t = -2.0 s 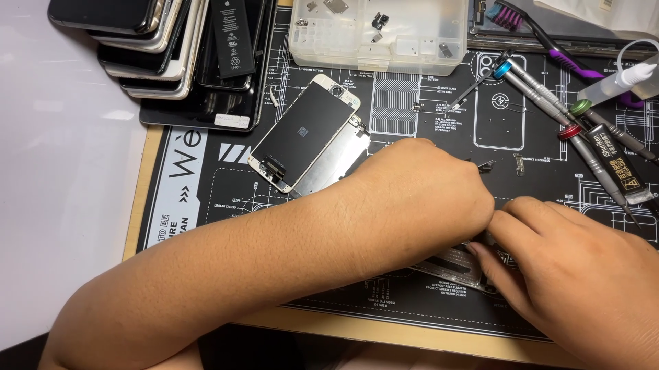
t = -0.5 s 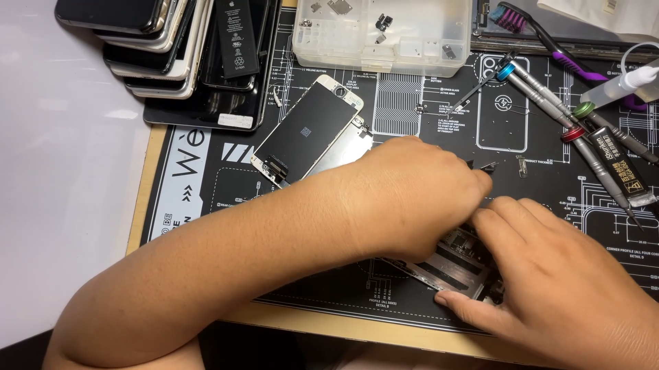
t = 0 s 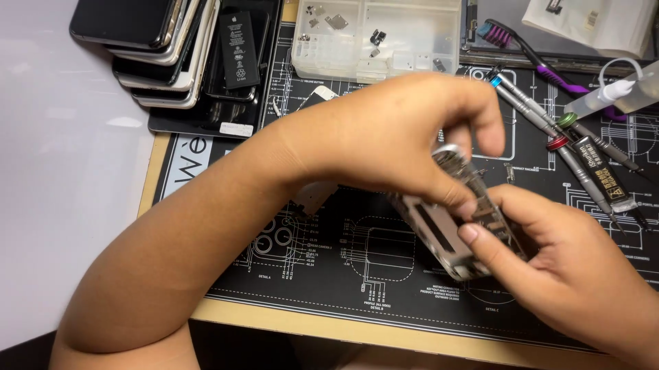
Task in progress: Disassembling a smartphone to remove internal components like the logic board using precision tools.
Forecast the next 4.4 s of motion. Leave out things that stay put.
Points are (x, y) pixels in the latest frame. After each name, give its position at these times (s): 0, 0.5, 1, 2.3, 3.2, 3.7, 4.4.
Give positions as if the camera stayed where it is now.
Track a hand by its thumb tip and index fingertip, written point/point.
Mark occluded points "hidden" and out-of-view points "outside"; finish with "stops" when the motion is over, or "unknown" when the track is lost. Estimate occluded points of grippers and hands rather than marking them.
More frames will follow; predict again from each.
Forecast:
opened phone housing with logic board: (453, 214) (496, 149) (492, 153) (492, 155) (480, 159) (467, 221) (473, 221)
left hand: (464, 214)/(488, 153) (528, 135)/(522, 67) (535, 141)/(521, 80) (488, 100)/(490, 95) (463, 128)/(491, 107) (459, 206)/(484, 172) (459, 209)/(460, 168)
right hand: (469, 236)/(461, 230) (534, 172)/(493, 174) (522, 179)/(483, 166) (511, 184)/(494, 156) (479, 197)/(477, 166) (474, 213)/(460, 206) (509, 198)/(466, 186)

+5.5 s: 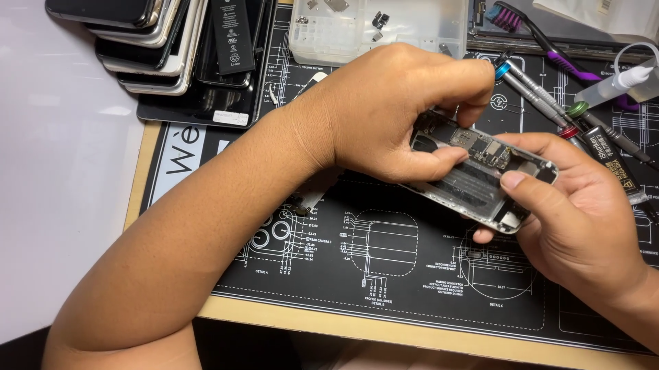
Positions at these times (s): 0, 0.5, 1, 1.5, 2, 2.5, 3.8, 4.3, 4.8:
opened phone housing with logic board: (476, 173) (482, 164) (470, 132) (472, 98) (470, 84) (476, 108) (471, 134) (456, 164) (485, 120)
red-capped precision screwdriver: (582, 148) (582, 148) (582, 148) (583, 130) (583, 113) (635, 161) hidden (587, 116) (587, 130)
left hand: (457, 152)/(463, 120) (460, 148)/(466, 121) (476, 118)/(463, 81) (464, 64)/(477, 48) (463, 43)/(469, 39) (475, 69)/(482, 65) (480, 115)/(487, 102) (478, 145)/(492, 117) (525, 93)/(532, 23)
right hand: (504, 176)/(492, 148) (505, 168)/(510, 145) outside/(624, 78) (570, 140)/(592, 161) (589, 127)/(599, 109) (629, 225)/(642, 185) unknown

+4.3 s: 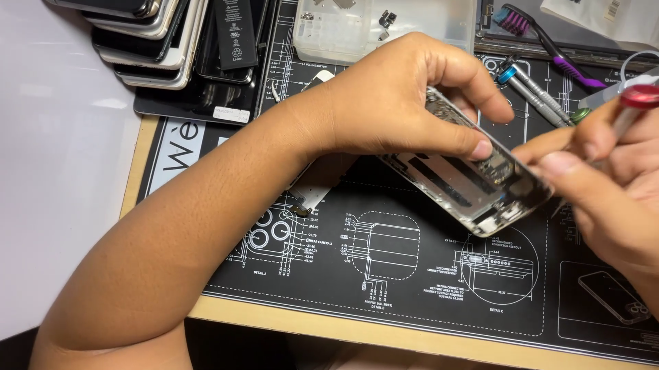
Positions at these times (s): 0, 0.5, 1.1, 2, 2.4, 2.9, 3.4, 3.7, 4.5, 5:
opened phone housing with logic board: (463, 170) (496, 126) (495, 130) (498, 115) (499, 110) (504, 111) (497, 124) (485, 147) (484, 172) (482, 189)
red-capped precision screwdriver: (618, 128) (625, 144) (623, 144) (636, 137) (653, 139) (652, 148) (655, 149) (583, 252) (544, 278) (543, 291)
left hand: (491, 152)/(505, 124) (541, 100)/(551, 29) (531, 91)/(555, 34) (525, 68)/(529, 16) (536, 68)/(540, 10) (543, 107)/(549, 15) (533, 106)/(542, 16) (522, 129)/(539, 48) (517, 154)/(540, 83) (516, 170)/(543, 103)
right hand: (553, 159)/(590, 153) (531, 153)/(592, 171) (534, 150)/(593, 174) (551, 136)/(604, 163) (556, 134)/(614, 170) (549, 137)/(568, 182) (602, 146)/(618, 164) (533, 202)/(555, 194) (552, 223)/(521, 208) (548, 243)/(523, 230)

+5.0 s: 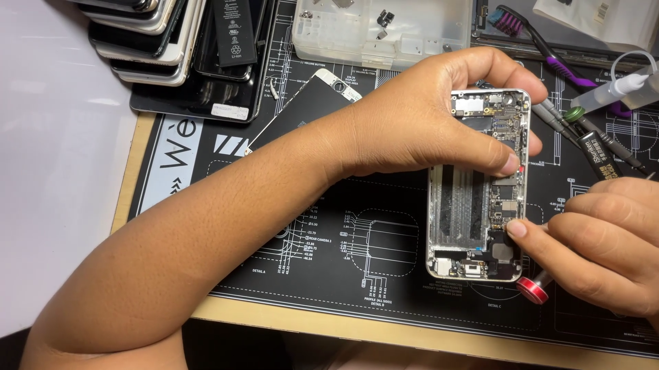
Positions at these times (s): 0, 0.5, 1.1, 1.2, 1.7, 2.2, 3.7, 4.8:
opened phone housing with logic board: (478, 187) (500, 155) (494, 157) (493, 156) (486, 158) (492, 161) (536, 165) (467, 245)
red-capped precision screwdriver: (541, 282) (549, 258) (539, 247) (538, 246) (531, 248) (531, 253) (649, 118) (501, 205)
left hand: (511, 167)/(536, 102) (543, 139)/(539, 59) (495, 66)/(538, 64) (484, 67)/(538, 64) (486, 81)/(533, 65) (501, 79)/(550, 69) outside/(504, 25) (402, 99)/(396, 98)
right hand: (542, 240)/(517, 227) (542, 212)/(528, 198) (533, 206)/(519, 185) (530, 205)/(517, 184) (537, 195)/(511, 184) (540, 200)/(508, 191) (579, 141)/(561, 127) (474, 215)/(469, 222)

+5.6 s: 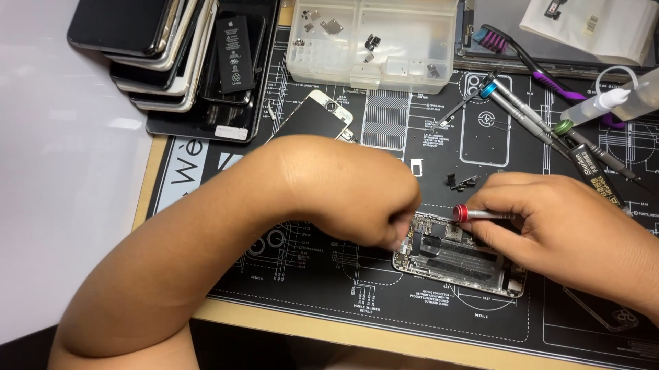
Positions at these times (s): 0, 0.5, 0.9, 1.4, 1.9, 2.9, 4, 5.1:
left hand: (393, 230)/(376, 237) (394, 252)/(375, 248) (397, 251)/(378, 254) (394, 241)/(376, 245) (388, 242)/(381, 254) (391, 242)/(385, 251) (395, 249)/(363, 259) (395, 257)/(367, 260)

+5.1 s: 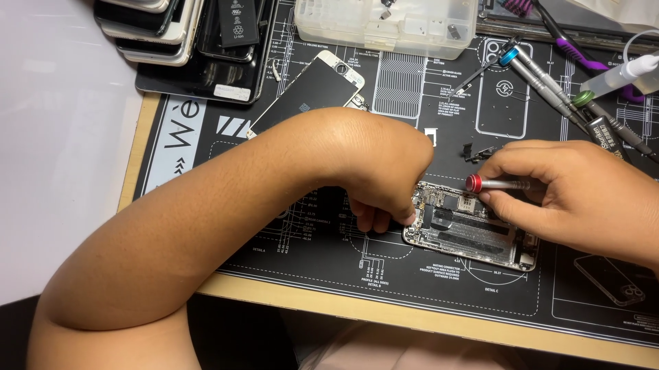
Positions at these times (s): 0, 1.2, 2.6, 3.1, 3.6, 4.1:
red-capped precision screwdriver: (504, 184) (505, 207) (463, 226) (586, 154) (540, 101) (561, 81)
left hand: (410, 226)/(380, 229) (394, 214)/(383, 195) (416, 204)/(402, 204) (414, 196)/(403, 202) (413, 194)/(400, 206) (407, 186)/(397, 206)
right hand: (487, 199)/(481, 196) (504, 216)/(531, 227) (450, 227)/(437, 197) (560, 155)/(564, 131) (519, 95)/(531, 90) (552, 77)/(642, 21)

